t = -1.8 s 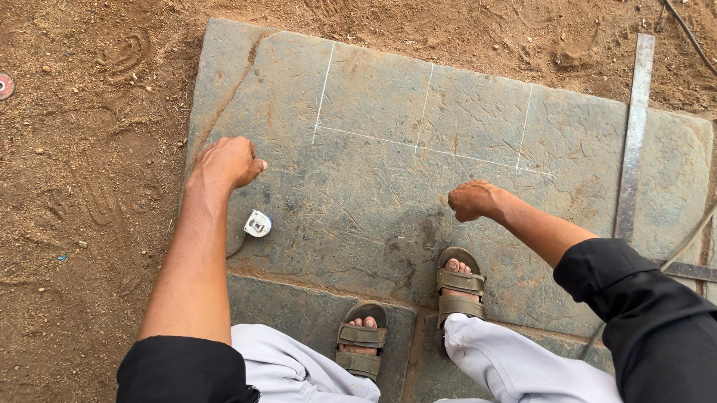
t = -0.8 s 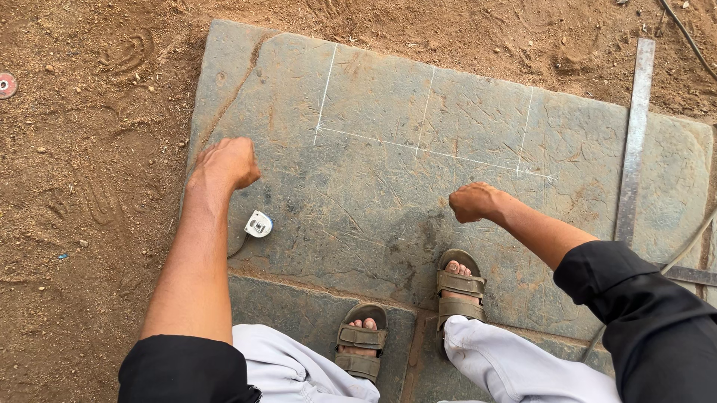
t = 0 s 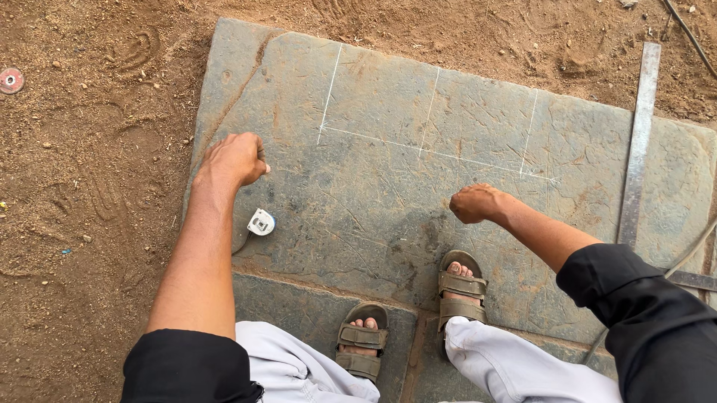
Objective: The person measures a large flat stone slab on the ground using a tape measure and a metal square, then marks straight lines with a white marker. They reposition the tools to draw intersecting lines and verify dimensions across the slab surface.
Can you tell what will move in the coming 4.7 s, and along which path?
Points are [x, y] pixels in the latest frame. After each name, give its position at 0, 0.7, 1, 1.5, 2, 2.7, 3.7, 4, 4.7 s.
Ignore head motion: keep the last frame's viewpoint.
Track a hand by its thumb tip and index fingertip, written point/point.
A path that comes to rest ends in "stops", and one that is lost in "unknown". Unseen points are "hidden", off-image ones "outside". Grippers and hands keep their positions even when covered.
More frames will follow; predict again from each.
orange string: hidden hidden hidden hidden hidden hidden hidden [581, 243] [420, 212]
left hand: [265, 172]/[258, 164] [266, 165]/[256, 159] [266, 162]/[253, 158] [258, 161]/[244, 157] [254, 163]/[239, 158] [254, 166]/[241, 163] [290, 149]/[260, 155] unknown
right hand: [461, 207]/[467, 215] [463, 207]/[467, 216] [467, 211]/[465, 212] [467, 216]/[464, 214] [465, 212]/[465, 215] [464, 216]/[465, 219] [677, 230]/[665, 217] outside [452, 245]/[449, 234]

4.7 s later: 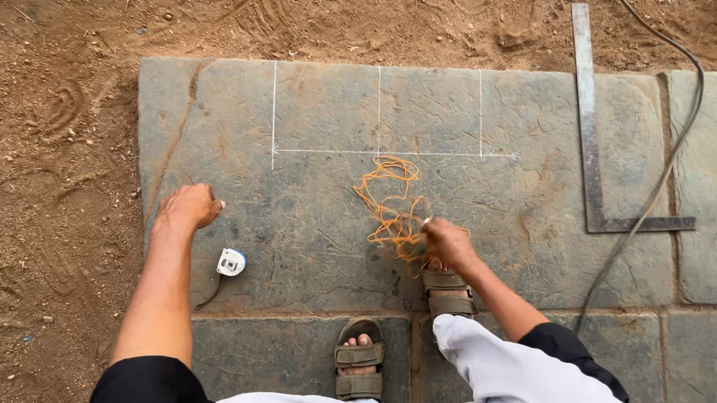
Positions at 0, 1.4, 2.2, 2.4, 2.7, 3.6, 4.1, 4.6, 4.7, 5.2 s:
white tape measure: [231, 263] [266, 245] [369, 273] [355, 262] [379, 277] [293, 252] [311, 260] [308, 257] [306, 264] [306, 258]
orange string: [392, 213] [625, 320] stops
white chalk marker: [427, 222] [430, 251] [404, 276] [409, 272] [396, 283] hidden hidden hidden hidden hidden
left hand: [222, 208]/[211, 204] [272, 242]/[271, 246] [386, 283]/[375, 254] [373, 271]/[362, 242] [395, 292]/[388, 250] [301, 255]/[294, 254] [319, 263]/[310, 263] [318, 254]/[309, 257] stops
right hand: [431, 237]/[427, 226] [425, 265]/[422, 258] [397, 286]/[402, 284] [397, 280]/[397, 274] [389, 294]/[386, 288] [480, 231]/[479, 231] [468, 234]/[467, 234] [460, 235]/[455, 232] [458, 237]/[454, 234] [478, 249]/[476, 246]

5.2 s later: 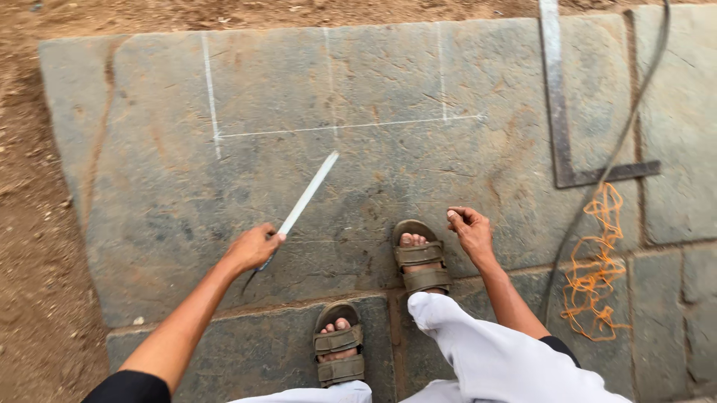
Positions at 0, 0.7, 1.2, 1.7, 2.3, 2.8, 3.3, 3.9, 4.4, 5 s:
white tape measure: [269, 246] [252, 265] [240, 280] stops
orange string: [595, 269] [601, 270] [471, 198] [275, 258] [307, 265] [280, 172] [307, 305] outside outside [197, 322]
white chalk marker: hidden hidden [391, 223] [432, 167] [405, 177] hidden hidden hidden [340, 228] hidden
left hand: [284, 236]/[273, 239] [242, 260]/[228, 244] [264, 266]/[251, 247] [337, 254]/[328, 265] [358, 310]/[361, 304] [51, 199]/[42, 195] unknown
right hand: [450, 213]/[449, 210] [564, 280]/[592, 283] [400, 247]/[402, 236] [444, 190]/[442, 187] [411, 187]/[404, 185] [603, 144]/[592, 151] [580, 125]/[570, 134] [325, 222]/[333, 229] [333, 232]/[324, 227] [422, 178]/[426, 175]

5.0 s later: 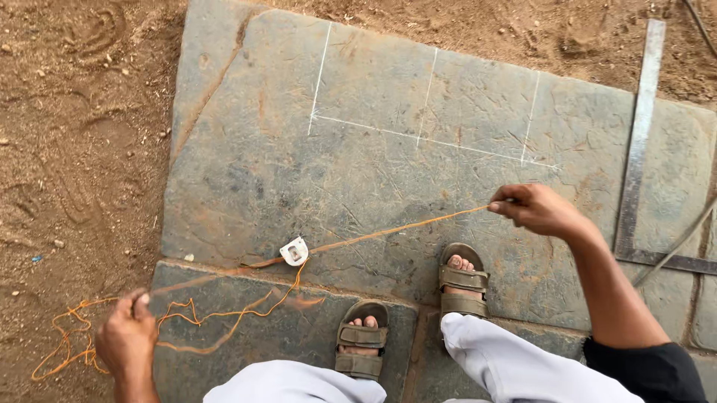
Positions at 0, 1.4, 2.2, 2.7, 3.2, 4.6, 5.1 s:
orange string: [263, 274] [288, 301] [263, 244] [265, 245] [263, 245] [282, 298] [281, 308]
white chalk marker: hidden [466, 131] [483, 126] [468, 141] [445, 172] hidden hidden
left hand: [150, 298]/[144, 292] [434, 104]/[431, 110] [473, 166]/[464, 180] [464, 167]/[451, 184] [443, 167]/[442, 177] [398, 242]/[399, 246] [407, 257]/[405, 263]
right hand: [490, 210]/[492, 208] [476, 135]/[467, 128] [491, 133]/[493, 130] [474, 152]/[474, 139] [459, 174]/[452, 167] [507, 74]/[502, 73] [461, 80]/[459, 82]

